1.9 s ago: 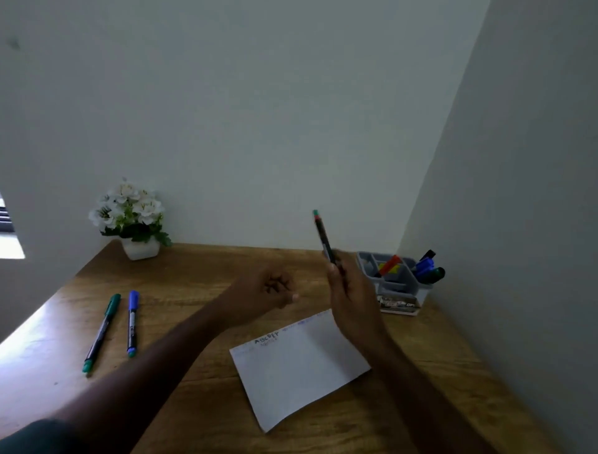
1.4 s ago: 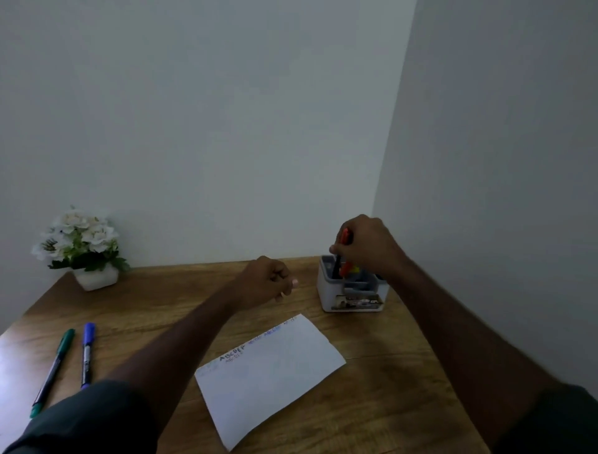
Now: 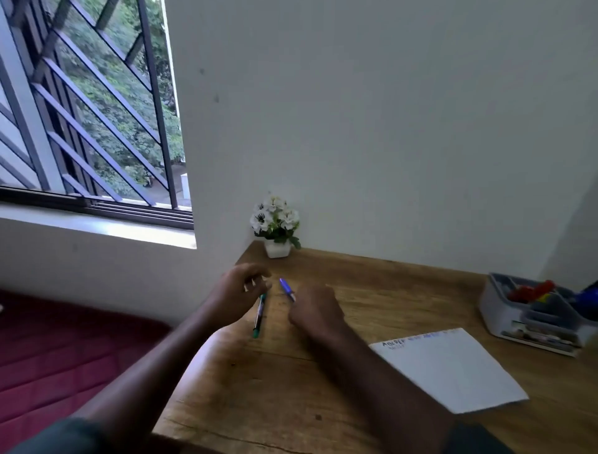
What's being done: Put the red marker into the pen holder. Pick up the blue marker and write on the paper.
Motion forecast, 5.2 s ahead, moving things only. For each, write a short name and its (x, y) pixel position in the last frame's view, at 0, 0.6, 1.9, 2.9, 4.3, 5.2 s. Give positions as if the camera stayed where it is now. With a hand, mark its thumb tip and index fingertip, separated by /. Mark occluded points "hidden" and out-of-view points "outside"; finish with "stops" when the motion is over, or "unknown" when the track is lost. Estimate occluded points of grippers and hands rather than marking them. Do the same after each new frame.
blue marker: (292, 296) (411, 305) (469, 334) (461, 346) (464, 345) (467, 346)
blue marker cap: (285, 286) (370, 307) (394, 333) stops
left hand: (269, 284)/(271, 278) (376, 312)/(383, 318) (405, 343)/(411, 333) stops
right hand: (297, 303)/(298, 295) (389, 300)/(386, 310) (432, 337)/(436, 342) (427, 348)/(438, 357) (429, 345)/(446, 355) (432, 345)/(450, 357)

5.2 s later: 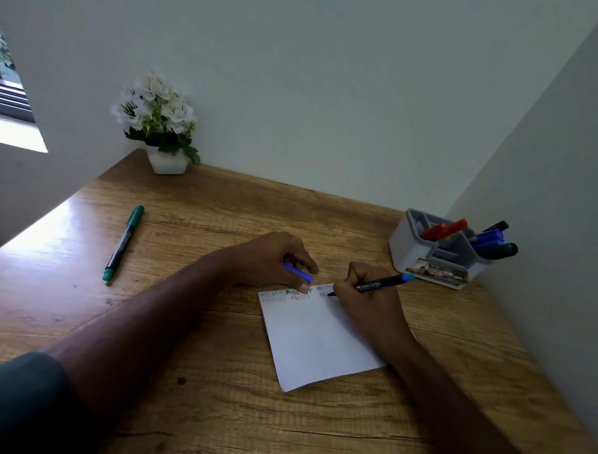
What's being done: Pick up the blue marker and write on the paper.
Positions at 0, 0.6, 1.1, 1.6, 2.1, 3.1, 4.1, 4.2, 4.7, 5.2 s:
blue marker: (373, 286) (373, 283) (374, 283) (376, 282) (378, 283) (394, 277) (372, 282) (372, 282) (374, 253) (456, 181)
blue marker cap: (298, 272) (298, 272) (298, 273) (298, 273) (298, 272) (313, 252) hidden hidden (334, 263) (484, 187)
left hand: (309, 286)/(318, 269) (309, 285)/(319, 268) (309, 285)/(319, 268) (309, 286)/(319, 269) (310, 286)/(320, 269) (312, 250)/(318, 250) (332, 270)/(337, 274) (331, 272)/(334, 277) (334, 254)/(327, 248) (377, 224)/(366, 231)
right hand: (338, 284)/(354, 297) (339, 281)/(354, 294) (341, 281)/(356, 295) (342, 280)/(355, 294) (344, 279)/(360, 293) (371, 261)/(365, 268) (335, 274)/(337, 279) (334, 275)/(337, 279) (347, 257)/(343, 247) (465, 182)/(459, 174)

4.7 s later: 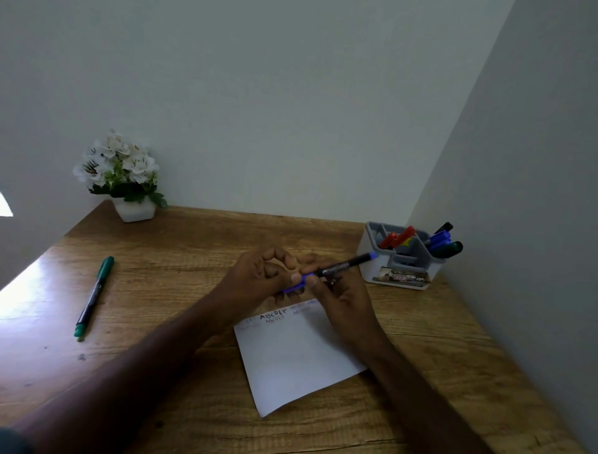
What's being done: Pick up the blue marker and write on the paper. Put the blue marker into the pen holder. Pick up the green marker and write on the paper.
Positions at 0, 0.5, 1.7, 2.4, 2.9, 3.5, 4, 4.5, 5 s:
blue marker: (332, 270) (391, 196) (393, 232) stops
blue marker cap: (297, 285) (415, 198) (394, 231) stops
green marker: (94, 298) (94, 298) (94, 298) (67, 284) (172, 283) (352, 307) (351, 299) stops
green marker cap: (106, 269) (106, 269) (106, 269) (103, 271) (198, 271) (298, 277) (297, 292) stops
left hand: (297, 276)/(291, 271) (334, 242)/(326, 250) (231, 250)/(232, 257) (68, 282)/(58, 276) (195, 275)/(206, 273) (291, 273)/(292, 277) (304, 299)/(306, 285) (302, 306)/(307, 279) (302, 307)/(308, 280)
right hand: (309, 277)/(304, 268) (401, 195)/(396, 189) (244, 237)/(247, 236) (111, 287)/(114, 272) (198, 274)/(211, 275) (361, 278)/(339, 274) (325, 283)/(326, 291) (328, 301)/(334, 310) (326, 300)/(334, 310)

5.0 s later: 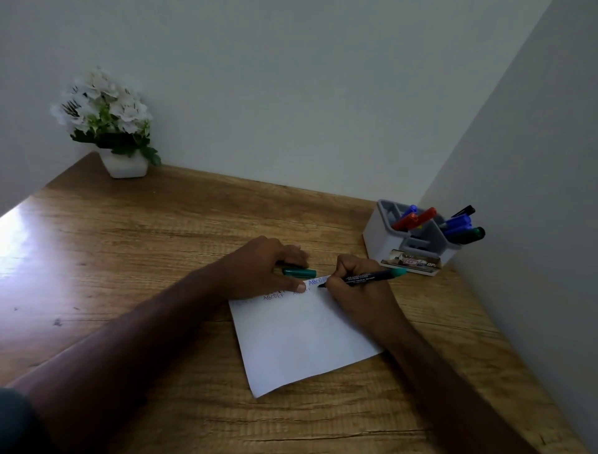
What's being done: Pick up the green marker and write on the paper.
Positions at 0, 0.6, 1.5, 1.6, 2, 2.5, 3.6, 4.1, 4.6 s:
green marker: (364, 278) (366, 278) (367, 279) (369, 277) (370, 277) (368, 276) (372, 275) (372, 274) (395, 270)
right hand: (331, 279)/(340, 291) (334, 279)/(343, 290) (333, 279)/(344, 291) (334, 277)/(343, 289) (335, 276)/(346, 289) (334, 275)/(346, 287) (336, 273)/(347, 286) (337, 273)/(349, 285) (356, 263)/(357, 270)

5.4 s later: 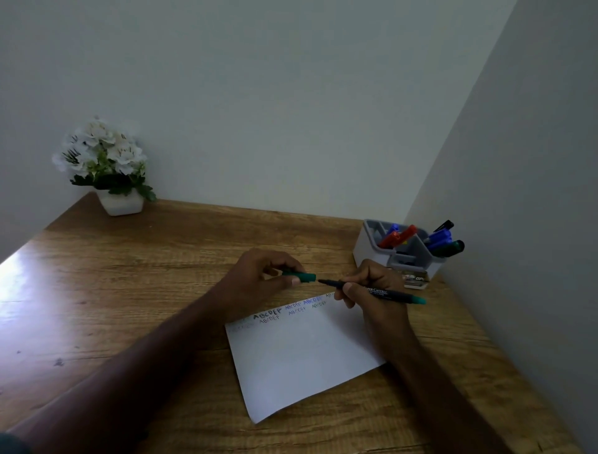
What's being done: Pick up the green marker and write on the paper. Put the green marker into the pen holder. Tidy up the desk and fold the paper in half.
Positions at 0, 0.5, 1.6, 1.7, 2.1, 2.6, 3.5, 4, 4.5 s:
green marker: (373, 291) (353, 295) (411, 183) (422, 189) (401, 229) (413, 219) stops
green marker cap: (300, 276) (312, 290) (436, 200) (446, 192) (429, 204) (409, 217) stops
grey pen holder: (400, 255) (400, 255) (400, 255) (400, 255) (400, 255) (400, 255) (405, 239) (398, 223) (411, 222)
left hand: (297, 277)/(306, 272) (308, 290)/(317, 284) (333, 250)/(331, 256) (339, 247)/(336, 255) (353, 255)/(348, 259) (363, 259)/(360, 256) (376, 238)/(372, 222) (374, 233)/(367, 211) (359, 253)/(359, 251)
right hand: (346, 282)/(339, 286) (327, 288)/(329, 290) (399, 195)/(400, 188) (407, 196)/(409, 184) (393, 212)/(401, 211) (429, 183)/(428, 194) (464, 227)/(435, 237) (445, 217)/(417, 228) (409, 251)/(401, 246)

